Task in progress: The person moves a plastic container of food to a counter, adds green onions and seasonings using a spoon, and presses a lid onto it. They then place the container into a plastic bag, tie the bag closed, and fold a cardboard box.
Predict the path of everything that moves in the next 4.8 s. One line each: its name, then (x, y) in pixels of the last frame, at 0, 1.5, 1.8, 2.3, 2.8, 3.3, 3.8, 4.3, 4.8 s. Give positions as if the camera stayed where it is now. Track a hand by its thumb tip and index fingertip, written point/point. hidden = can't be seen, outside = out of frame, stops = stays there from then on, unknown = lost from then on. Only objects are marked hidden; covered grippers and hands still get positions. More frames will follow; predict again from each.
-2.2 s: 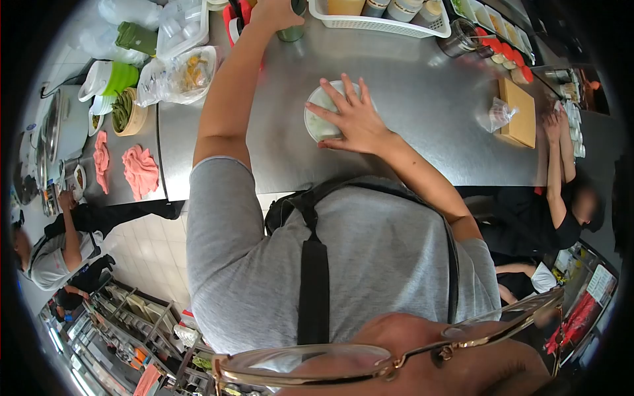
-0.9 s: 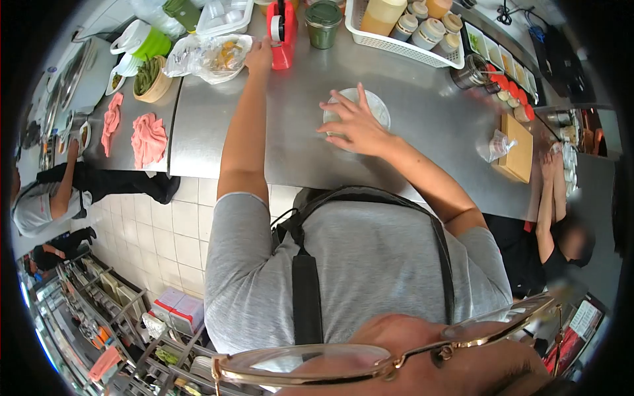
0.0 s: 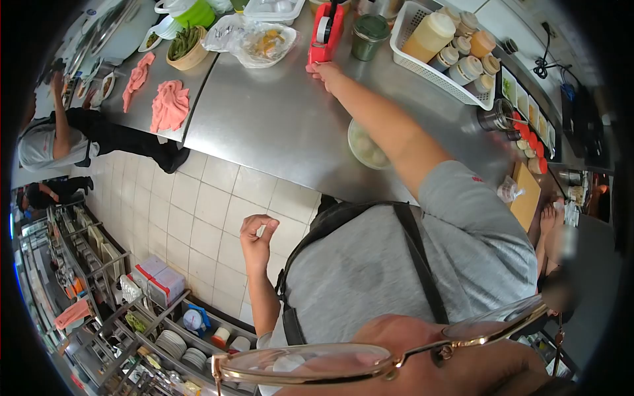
round lidded plastic container of soup: (372, 143) (378, 138) (369, 149) (350, 178) (350, 179) (354, 191) stops
left hand: (277, 223)/(273, 224) (331, 168)/(318, 178) (327, 178)/(314, 187) (326, 197)/(316, 207) (330, 198)/(323, 209) (336, 210)/(332, 216) (337, 216)/(322, 218) (335, 212)/(324, 222) (328, 216)/(328, 211)
right hand: (306, 59)/(302, 61) (382, 126)/(392, 113) (373, 139)/(380, 131) (351, 167)/(355, 156) (352, 167)/(354, 157) (355, 179)/(358, 168) stops

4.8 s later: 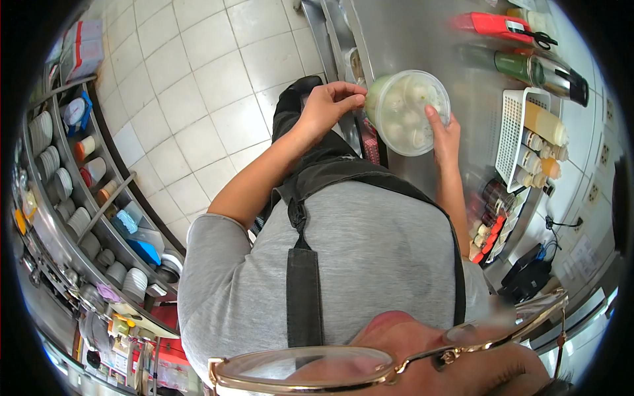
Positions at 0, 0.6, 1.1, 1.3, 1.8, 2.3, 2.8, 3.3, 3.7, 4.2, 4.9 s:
round lidded plastic container of soup: (411, 113) (406, 112) (397, 114) (394, 113) (408, 116) (451, 115) (467, 111) stops
left hand: (363, 98)/(362, 95) (369, 100)/(371, 101) (364, 103)/(373, 102) (379, 119)/(367, 101) (393, 126)/(379, 104) (454, 115)/(440, 108) (462, 96)/(452, 88) unknown
right hand: (427, 107)/(427, 101) (425, 107)/(425, 100) (416, 109)/(418, 97) (420, 107)/(418, 95) (452, 113)/(439, 92) (466, 133)/(455, 114) (477, 145)/(469, 131) (535, 171)/(533, 165) outside (430, 2)/(453, 3) (382, 46)/(395, 44)

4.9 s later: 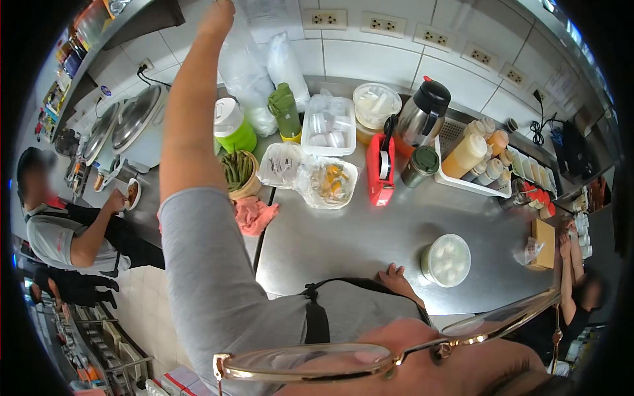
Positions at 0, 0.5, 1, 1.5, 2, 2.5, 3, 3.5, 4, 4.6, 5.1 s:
clear plastic bag: (241, 64) (291, 62) (561, 247) (529, 236) (484, 241) (480, 270) (488, 267) (475, 266) (485, 265) (484, 264) (482, 252)
left hand: (223, 18)/(226, 8) outside (570, 46)/(543, 27) (507, 251)/(542, 219) (475, 263)/(478, 235) (451, 276)/(451, 252) (484, 303)/(484, 273) (464, 280)/(458, 259) (453, 272)/(459, 256) (486, 286)/(488, 278) (465, 262)/(470, 254)
right hand: (381, 282)/(382, 271) (388, 273)/(389, 272) (506, 246)/(554, 204) (524, 273)/(528, 267) (491, 266)/(493, 252) (508, 271)/(507, 262) (497, 248)/(501, 230) (491, 263)/(491, 250) (520, 263)/(513, 248) (493, 247)/(493, 244) (501, 249)/(502, 243)

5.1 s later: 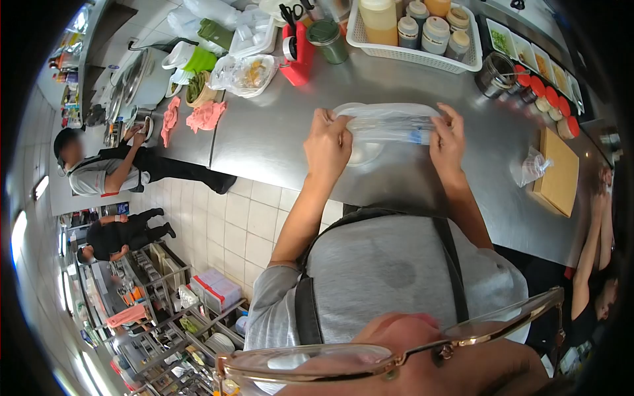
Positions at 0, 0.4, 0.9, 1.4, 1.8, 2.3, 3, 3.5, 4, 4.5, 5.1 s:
round lidded plastic container of soup: (358, 137) (358, 137) (350, 141) (346, 159) (342, 173) (343, 181) (342, 187) (348, 183) (404, 138) (406, 120) (405, 124)
clear plastic bag: (388, 124) (427, 117) (431, 119) (431, 119) (431, 119) (423, 128) (399, 135) (405, 132) (386, 133) (394, 124) (393, 132)
left hand: (345, 129)/(349, 120) (333, 142)/(309, 121) (338, 151)/(333, 140) unknown
right hand: (439, 129)/(432, 117) (457, 127)/(454, 117) outside unknown

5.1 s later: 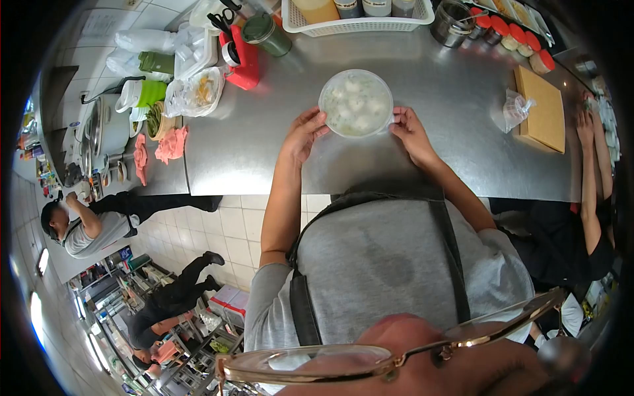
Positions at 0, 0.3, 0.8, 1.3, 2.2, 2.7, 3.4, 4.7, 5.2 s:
clear plastic bag: (355, 111) (359, 114) (360, 112) (362, 105) (357, 113) (346, 87) (364, 83) (351, 93) (349, 102)
left hand: (322, 111)/(323, 106) (326, 115)/(330, 111) (323, 97)/(330, 102) (324, 90)/(326, 96) (320, 96)/(323, 106) (265, 79)/(265, 81) (315, 118)/(325, 111) (265, 86)/(281, 90) (251, 123)/(270, 123)
right hand: (389, 126)/(389, 112) (394, 121)/(393, 109) (394, 106)/(389, 108) (398, 91)/(396, 96) (338, 106)/(338, 104) outside (341, 139)/(330, 99) (438, 108)/(433, 107) (448, 114)/(447, 106)

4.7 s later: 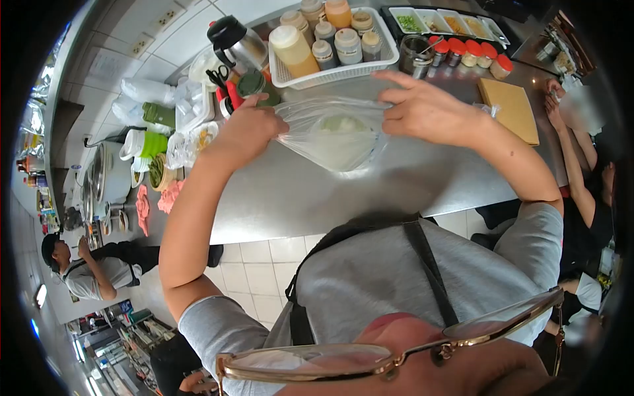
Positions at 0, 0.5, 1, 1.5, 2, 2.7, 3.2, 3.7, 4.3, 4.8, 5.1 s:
clear plastic bag: (335, 132) (333, 137) (334, 132) (336, 136) (338, 135) (338, 148) (342, 157) (349, 166) (339, 165) (334, 165) (338, 169)
left hand: (264, 133)/(278, 136) (256, 162)/(272, 161) (235, 170)/(241, 155) (324, 124)/(329, 116) (344, 129)/(331, 108) (366, 182)/(345, 151) (366, 168)/(349, 138) (365, 158)/(359, 135) (336, 147)/(345, 169) (304, 142)/(320, 163) (324, 155)/(325, 171)
right hand: (405, 131)/(401, 130) (413, 133)/(410, 126) (433, 99)/(425, 81) (335, 124)/(328, 115) (335, 112)/(327, 114) (345, 118)/(338, 130) (345, 137)/(336, 136) (351, 194)/(351, 151) (342, 171)/(336, 149) (345, 175)/(344, 162) (349, 175)/(348, 156)

